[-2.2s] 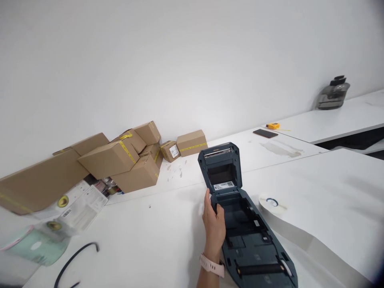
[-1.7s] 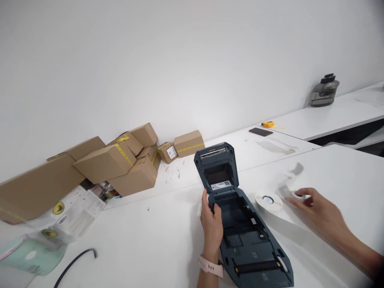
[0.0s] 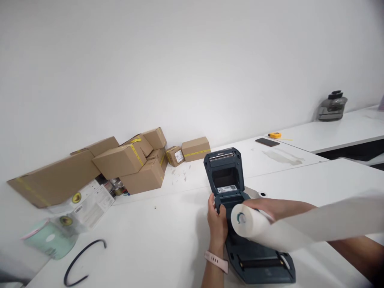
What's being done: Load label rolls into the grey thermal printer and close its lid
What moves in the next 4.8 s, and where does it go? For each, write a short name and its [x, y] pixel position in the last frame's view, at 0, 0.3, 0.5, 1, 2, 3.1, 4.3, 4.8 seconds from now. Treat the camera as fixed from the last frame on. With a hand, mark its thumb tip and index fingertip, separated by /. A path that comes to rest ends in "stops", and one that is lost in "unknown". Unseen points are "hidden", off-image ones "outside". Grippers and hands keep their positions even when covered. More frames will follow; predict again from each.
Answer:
grey thermal printer: [246, 224] [244, 227] [242, 227] [241, 224] [248, 226] [250, 233] stops
large white label roll: [248, 222] [238, 217] [238, 219] [237, 220] [241, 218] hidden hidden hidden
left hand: [223, 204]/[214, 193] [222, 204]/[217, 196] [221, 205]/[217, 196] [221, 205]/[216, 195] [232, 256]/[242, 247] [239, 248]/[225, 234] [247, 284]/[221, 253] outside
right hand: [264, 233]/[251, 219] [259, 231]/[234, 214] [261, 234]/[233, 214] [252, 233]/[231, 214] [263, 183]/[245, 184] [276, 242]/[267, 220] [294, 260]/[272, 238] [286, 267]/[263, 246]

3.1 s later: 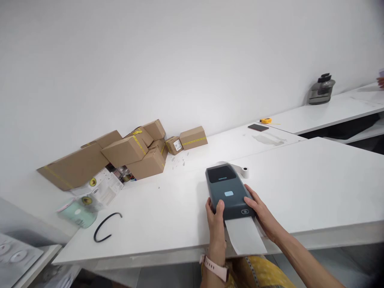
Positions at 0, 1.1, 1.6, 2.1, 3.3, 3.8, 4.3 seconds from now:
grey thermal printer: [228, 192] [228, 192] [228, 191] [227, 190] [230, 192] [231, 195] [227, 184]
left hand: [218, 199]/[211, 196] [221, 218]/[208, 208] [235, 226]/[243, 233] unknown
right hand: [244, 194]/[243, 184] [253, 203]/[243, 193] [247, 206]/[235, 197] [238, 198]/[227, 191] [254, 203]/[249, 188] [253, 204]/[249, 191] [257, 188]/[243, 171]

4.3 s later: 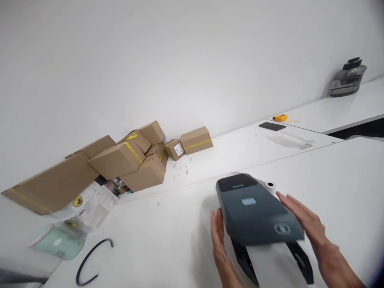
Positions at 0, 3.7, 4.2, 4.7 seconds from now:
grey thermal printer: [257, 220] [247, 215] stops
small white label roll: [271, 188] [248, 223] stops
left hand: [212, 234]/[208, 212] [226, 202]/[216, 191] [231, 203]/[219, 190] [234, 206]/[219, 189]
right hand: [318, 239]/[280, 199] [249, 225]/[239, 221] [248, 220]/[247, 223] [246, 218]/[248, 220]

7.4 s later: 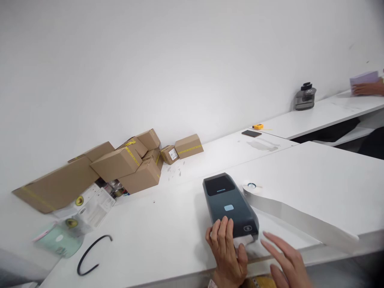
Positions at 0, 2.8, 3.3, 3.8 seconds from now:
grey thermal printer: [229, 206] [227, 203] [221, 196] [221, 193]
left hand: [235, 242]/[232, 221] [212, 224]/[209, 214] unknown

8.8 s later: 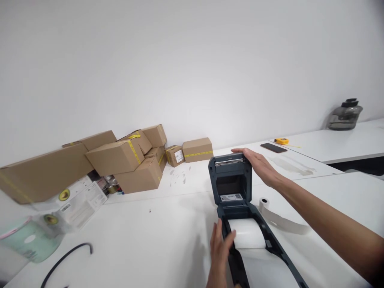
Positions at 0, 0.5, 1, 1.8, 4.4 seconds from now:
grey thermal printer: [246, 224] [263, 240] [260, 253] [263, 260] [258, 225]
right hand: [243, 146]/[232, 151] [283, 221]/[261, 209] [297, 287]/[275, 268] [295, 287]/[275, 271] [282, 216]/[265, 185]

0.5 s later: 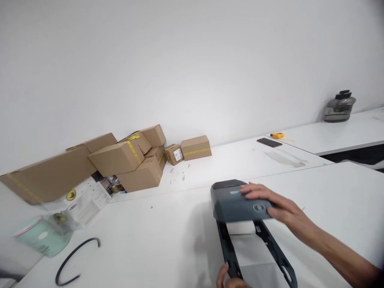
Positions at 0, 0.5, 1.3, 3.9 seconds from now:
grey thermal printer: [246, 224] [247, 238] [249, 242] [243, 212]
right hand: [263, 207]/[246, 198] [276, 263]/[258, 247] [275, 263]/[258, 250] [264, 203]/[250, 177]

